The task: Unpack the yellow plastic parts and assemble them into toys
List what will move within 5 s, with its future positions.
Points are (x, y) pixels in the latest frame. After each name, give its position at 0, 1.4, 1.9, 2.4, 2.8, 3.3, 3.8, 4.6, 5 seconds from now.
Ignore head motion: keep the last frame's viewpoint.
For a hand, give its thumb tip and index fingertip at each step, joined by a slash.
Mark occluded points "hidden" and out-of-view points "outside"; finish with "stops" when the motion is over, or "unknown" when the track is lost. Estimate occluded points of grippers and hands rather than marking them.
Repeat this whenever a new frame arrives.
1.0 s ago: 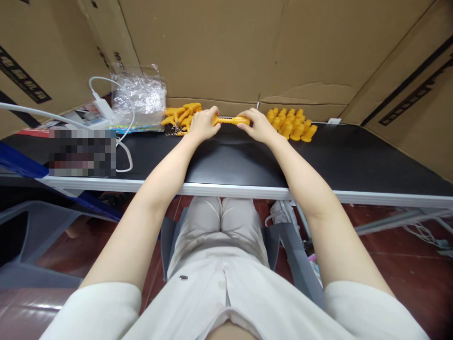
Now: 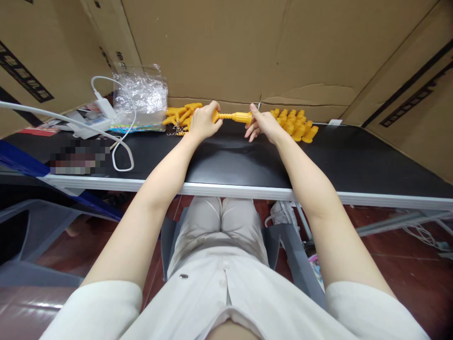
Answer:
right hand: (247, 97)/(242, 123) (242, 108)/(245, 115) (241, 107)/(248, 118) (242, 103)/(246, 119) (242, 102)/(246, 121) (245, 101)/(245, 123) (239, 120)/(243, 113) (239, 113)/(244, 119) (239, 112)/(243, 118)

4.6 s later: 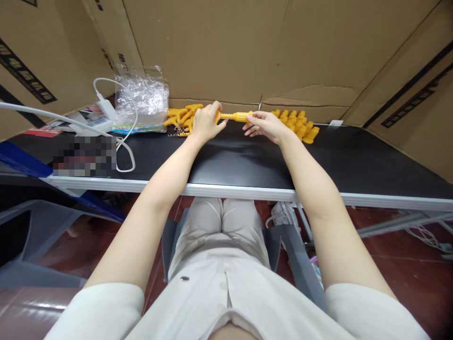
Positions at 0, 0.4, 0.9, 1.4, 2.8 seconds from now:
yellow T-shaped corkscrew handle: (222, 116) (222, 116) (222, 116) (222, 116) (258, 120)
right hand: (240, 114)/(245, 120) (240, 113)/(244, 119) (240, 112)/(245, 117) (242, 114)/(246, 116) (260, 128)/(256, 126)

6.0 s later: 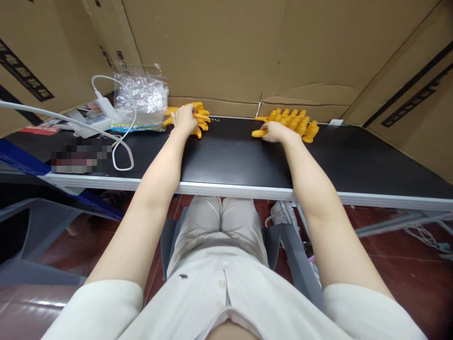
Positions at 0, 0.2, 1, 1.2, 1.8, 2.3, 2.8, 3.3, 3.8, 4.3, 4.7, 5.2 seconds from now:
yellow T-shaped corkscrew handle: (197, 115) (203, 117) (222, 124) (221, 121) (220, 117) (220, 117) (223, 116) (221, 117) stops
yellow plastic corkscrew sleeve: (260, 133) (248, 131) (245, 125) (245, 122) (241, 118) (242, 117) (244, 117) (241, 117) stops
left hand: (202, 117)/(201, 115) (205, 121)/(206, 115) (221, 127)/(223, 119) (221, 128)/(224, 115) (216, 123)/(222, 112) (217, 124)/(223, 112) (221, 123)/(225, 111) (221, 124)/(221, 113) stops
right hand: (263, 138)/(258, 133) (250, 136)/(245, 131) (245, 131)/(240, 123) (240, 130)/(240, 118) (241, 107)/(243, 125) (239, 114)/(246, 117) (249, 96)/(243, 124) (240, 119)/(245, 112) (240, 119)/(245, 114) (242, 118)/(245, 115) (241, 127)/(246, 114) (242, 124)/(245, 116)

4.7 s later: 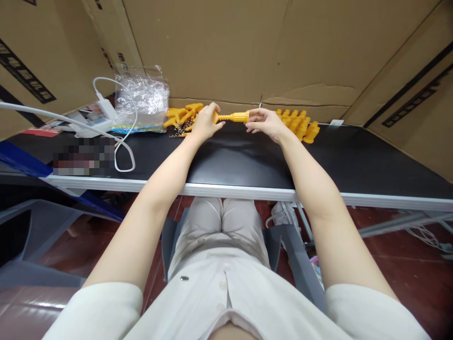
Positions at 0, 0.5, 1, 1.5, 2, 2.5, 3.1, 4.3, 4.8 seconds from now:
yellow T-shaped corkscrew handle: (219, 117) (219, 117) (220, 117) (233, 109) (256, 117) (260, 116) (260, 116) (260, 116) hidden
yellow plastic corkscrew sleeve: (240, 117) (240, 117) (241, 116) (254, 108) (264, 124) (263, 126) (264, 126) hidden hidden
yellow T-shaped corkscrew handle: hidden hidden hidden hidden hidden hidden hidden (183, 113) (200, 100)
yellow plastic corkscrew sleeve: hidden hidden hidden hidden hidden hidden hidden (253, 135) (251, 124)
left hand: (221, 124)/(219, 114) (221, 124)/(219, 113) (225, 124)/(221, 113) (219, 126)/(219, 103) (214, 124)/(214, 106) (215, 126)/(215, 109) (214, 125)/(216, 111) (191, 120)/(184, 111) (206, 101)/(195, 93)
right hand: (242, 128)/(246, 115) (243, 125)/(245, 116) (240, 119)/(245, 117) (251, 105)/(256, 104) (268, 125)/(261, 119) (265, 132)/(263, 122) (274, 124)/(271, 115) (248, 134)/(249, 123) (243, 132)/(246, 121)

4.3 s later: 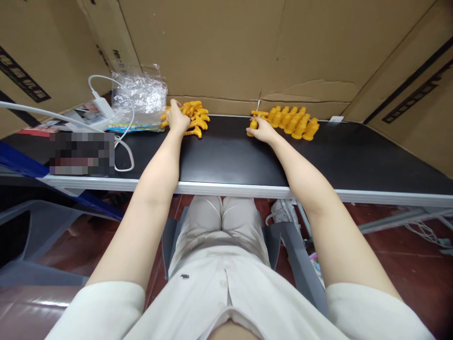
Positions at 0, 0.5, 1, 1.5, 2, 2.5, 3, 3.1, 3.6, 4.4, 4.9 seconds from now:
yellow T-shaped corkscrew handle: (181, 110) (198, 98) (208, 107) (221, 120) (222, 117) (219, 118) stops
yellow plastic corkscrew sleeve: (252, 132) (250, 122) (244, 123) (245, 121) (244, 121) (241, 119) (242, 117) (241, 116) (243, 115) (243, 115) (240, 114)
left hand: (189, 118)/(182, 109) (204, 98)/(193, 91) (213, 101)/(202, 96) (224, 129)/(225, 103) (220, 126)/(226, 116) (218, 128)/(222, 118) (215, 123)/(217, 116) (214, 123)/(215, 116) (216, 123)/(218, 115) (219, 123)/(221, 114) (221, 122)/(217, 115)
right hand: (247, 131)/(248, 121) (242, 130)/(245, 118) (239, 128)/(240, 124) (239, 126)/(237, 119) (235, 127)/(236, 116) (234, 128)/(237, 110) (245, 98)/(246, 120) (244, 100)/(245, 120) (247, 98)/(243, 121) (250, 94)/(239, 122) (241, 118)/(242, 106)

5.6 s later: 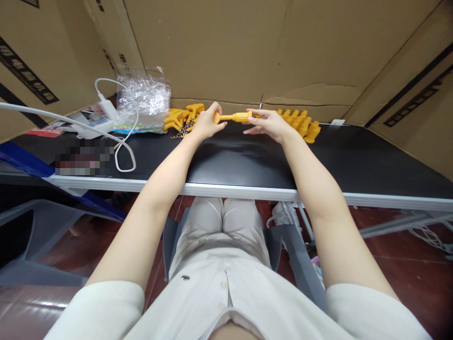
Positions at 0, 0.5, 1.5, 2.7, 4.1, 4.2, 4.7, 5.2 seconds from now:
yellow T-shaped corkscrew handle: (221, 118) (221, 118) (221, 118) (222, 117) (250, 107) (259, 104) (256, 116) (256, 116)
yellow plastic corkscrew sleeve: (242, 117) (242, 117) (242, 118) (243, 118) (268, 108) (274, 111) (259, 126) (259, 126)
left hand: (225, 125)/(220, 117) (222, 126)/(221, 116) (220, 126)/(220, 118) (221, 126)/(222, 116) (224, 125)/(220, 95) (222, 125)/(220, 96) (220, 126)/(222, 101) (220, 126)/(224, 104)
right hand: (243, 119)/(243, 112) (242, 126)/(243, 113) (242, 118)/(243, 118) (244, 102)/(247, 119) (266, 96)/(261, 107) (266, 102)/(268, 104) (255, 130)/(257, 122) (254, 129)/(257, 122)

